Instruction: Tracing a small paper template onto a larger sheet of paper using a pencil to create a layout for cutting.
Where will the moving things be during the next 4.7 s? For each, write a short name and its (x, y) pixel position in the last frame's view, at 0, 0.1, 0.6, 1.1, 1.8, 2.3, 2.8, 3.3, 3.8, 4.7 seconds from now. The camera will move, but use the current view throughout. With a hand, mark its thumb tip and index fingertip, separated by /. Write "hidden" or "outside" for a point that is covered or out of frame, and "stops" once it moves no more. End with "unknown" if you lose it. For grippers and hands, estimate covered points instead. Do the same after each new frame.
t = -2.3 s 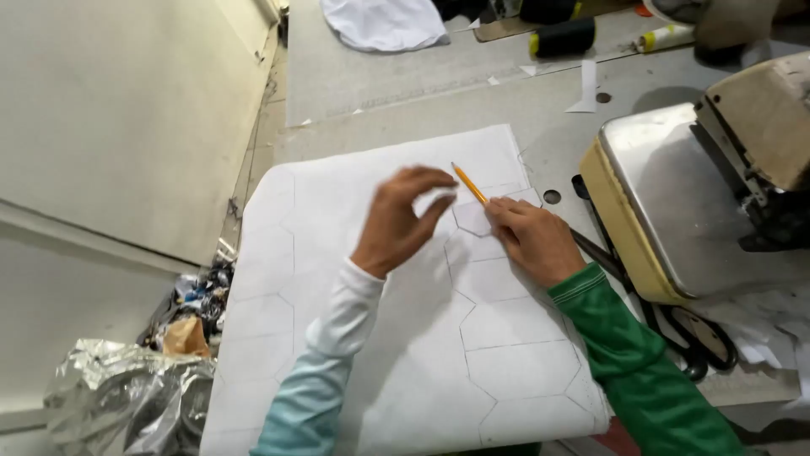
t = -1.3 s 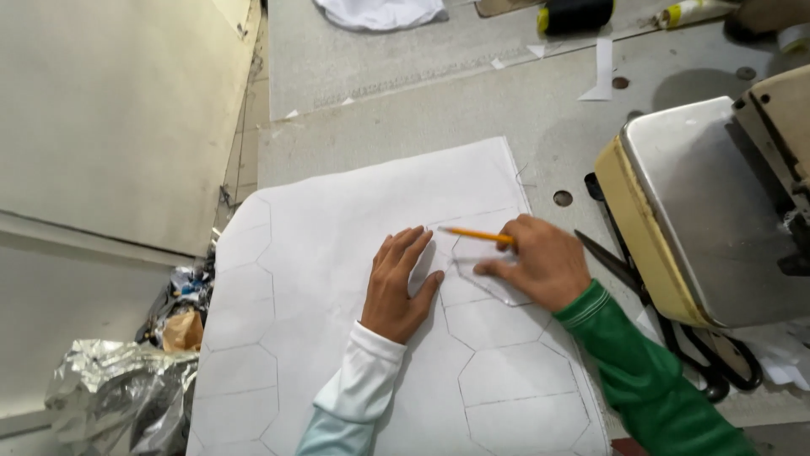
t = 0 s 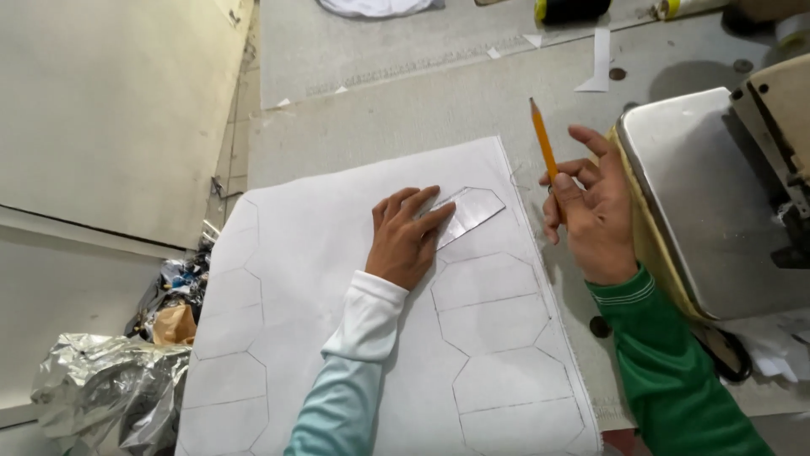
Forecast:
yellow pencil: (545, 147) (551, 160) (596, 186) (565, 158) (511, 203) (547, 186) (527, 199) (602, 200) (550, 345) (579, 369)
small paper template: (463, 215) (464, 214) (476, 233) (471, 217) (475, 233) (485, 240) (466, 231) (476, 250) (479, 273) (488, 276)
large white paper sheet with traced outlines: (377, 314) (377, 314) (377, 314) (377, 314) (377, 314) (377, 314) (377, 314) (377, 314) (376, 335) (389, 311)
left hand: (436, 227)/(456, 207) (443, 227)/(455, 207) (463, 250)/(471, 227) (444, 217)/(452, 217) (470, 252)/(450, 221) (469, 268)/(476, 246) (460, 243)/(459, 229) (459, 255)/(495, 235) (468, 287)/(447, 264) (477, 290)/(503, 273)
right hand: (563, 172)/(571, 130) (566, 177)/(549, 155) (564, 182)/(560, 177) (548, 180)/(544, 184) (513, 232)/(517, 222) (530, 208)/(530, 199) (521, 213)/(526, 205) (584, 181)/(540, 200) (519, 332)/(502, 300) (543, 342)/(547, 327)

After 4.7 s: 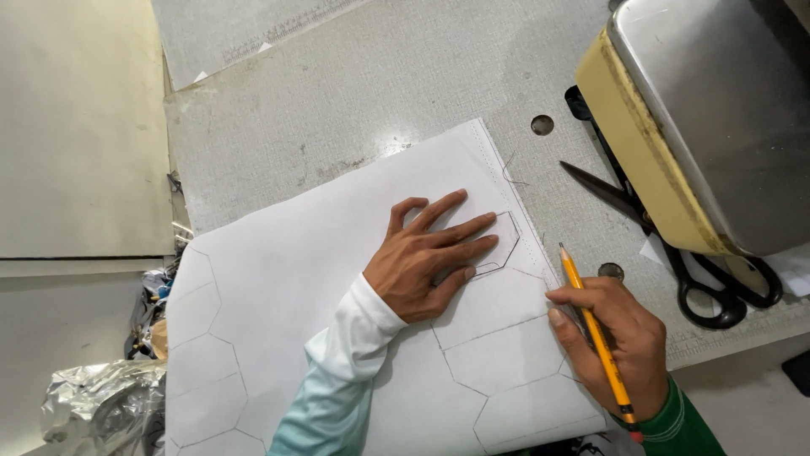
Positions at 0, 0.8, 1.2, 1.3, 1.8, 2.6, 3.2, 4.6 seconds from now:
yellow pencil: (597, 337) (569, 291) (562, 290) (578, 285) (583, 281) (563, 291) (563, 290) (567, 205)
left hand: (469, 268)/(495, 243) (466, 263)/(494, 239) (463, 264)/(493, 238) (463, 266)/(493, 238) (470, 266)/(496, 237) (475, 268)/(498, 239) (475, 266)/(492, 245) (488, 261)/(500, 247)
right hand: (553, 313)/(555, 294) (536, 277)/(525, 258) (526, 282)/(520, 257) (538, 275)/(535, 250) (542, 272)/(544, 244) (526, 279)/(520, 260) (527, 279)/(521, 260) (558, 252)/(540, 230)

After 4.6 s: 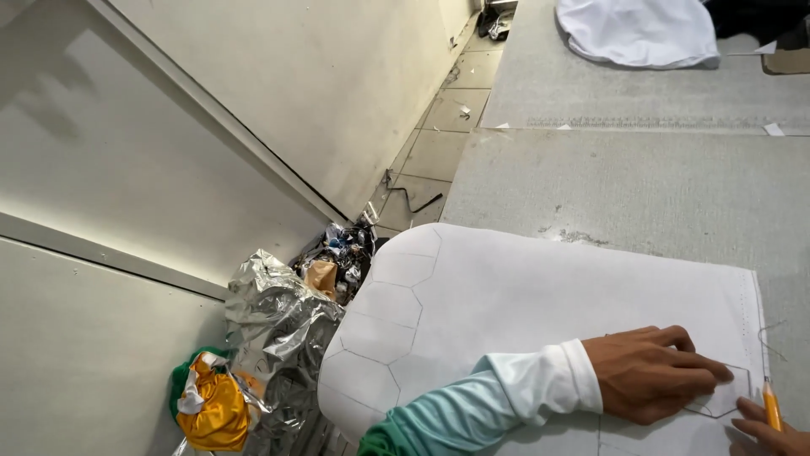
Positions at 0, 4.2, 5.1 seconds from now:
yellow pencil: (773, 415) outside outside
left hand: (693, 394)/(714, 391) (687, 403)/(729, 400) (699, 403)/(740, 403)
right hand: outside/(717, 419) (801, 452)/(791, 419) outside

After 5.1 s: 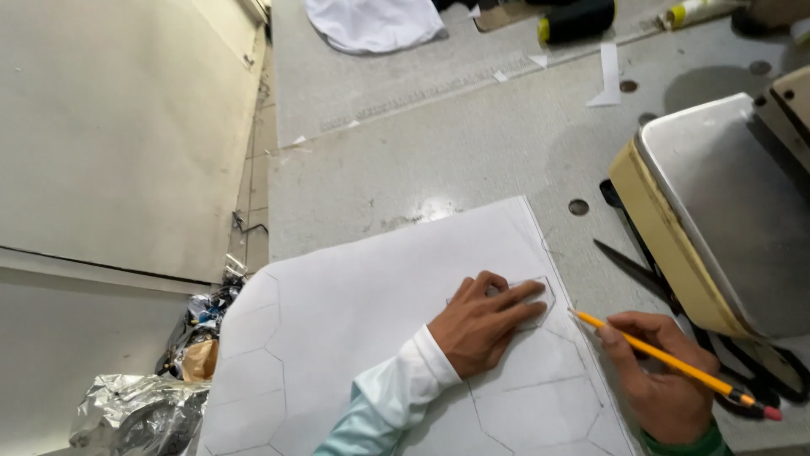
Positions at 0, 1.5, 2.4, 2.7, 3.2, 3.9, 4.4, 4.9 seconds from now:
yellow pencil: (671, 362) (627, 288) (630, 281) (624, 283) (632, 266) (636, 269) (667, 246) (520, 233)
small paper template: (509, 304) (511, 299) (510, 301) (510, 300) (511, 300) (511, 301) (515, 301) (513, 230)
left hand: (518, 324)/(541, 309) (517, 318)/(541, 304) (514, 318)/(542, 307) (518, 318)/(543, 306) (516, 317)/(543, 306) (515, 318)/(543, 307) (518, 316)/(540, 299) (393, 226)/(397, 218)
right hand: (607, 327)/(612, 323) (580, 294)/(576, 310) (577, 288)/(580, 299) (575, 288)/(578, 298) (579, 274)/(584, 285) (584, 274)/(589, 289) (601, 253)/(597, 265) (522, 243)/(542, 248)

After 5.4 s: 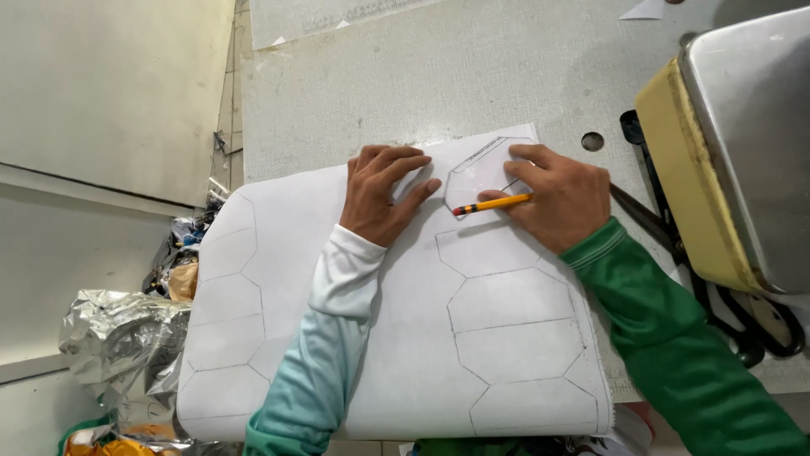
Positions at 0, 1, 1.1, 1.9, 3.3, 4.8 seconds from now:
yellow pencil: (500, 203) (537, 194) stops
small paper template: (490, 174) (487, 204) (488, 203) (486, 203) (486, 202) (495, 200)
left hand: (436, 183)/(430, 162) (451, 218)/(454, 194) (453, 222)/(455, 192) (449, 219)/(454, 188) (448, 218)/(452, 189) (439, 228)/(486, 209)
right hand: (485, 194)/(507, 170) (536, 203)/(526, 178) stops

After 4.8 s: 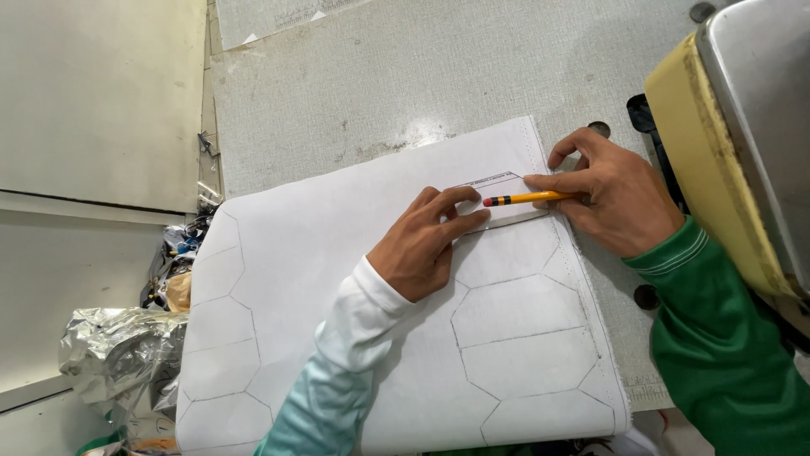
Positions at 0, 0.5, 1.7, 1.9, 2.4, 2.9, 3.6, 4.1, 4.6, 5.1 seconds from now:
yellow pencil: (534, 196) (535, 199) (537, 201) (535, 200) (604, 192) (628, 266) (612, 281) (608, 285) (610, 298) (614, 289)
left hand: (437, 239)/(487, 218) (441, 239)/(488, 220) (571, 314)/(519, 216) (572, 318)/(529, 213) stops
right hand: (544, 203)/(527, 180) (544, 203)/(528, 182) (547, 204)/(530, 186) (547, 204)/(529, 185) (564, 217)/(584, 215) (599, 253)/(598, 221) (587, 264)/(582, 238) (582, 265)/(575, 240) (583, 281)/(578, 256) (587, 271)/(583, 245)

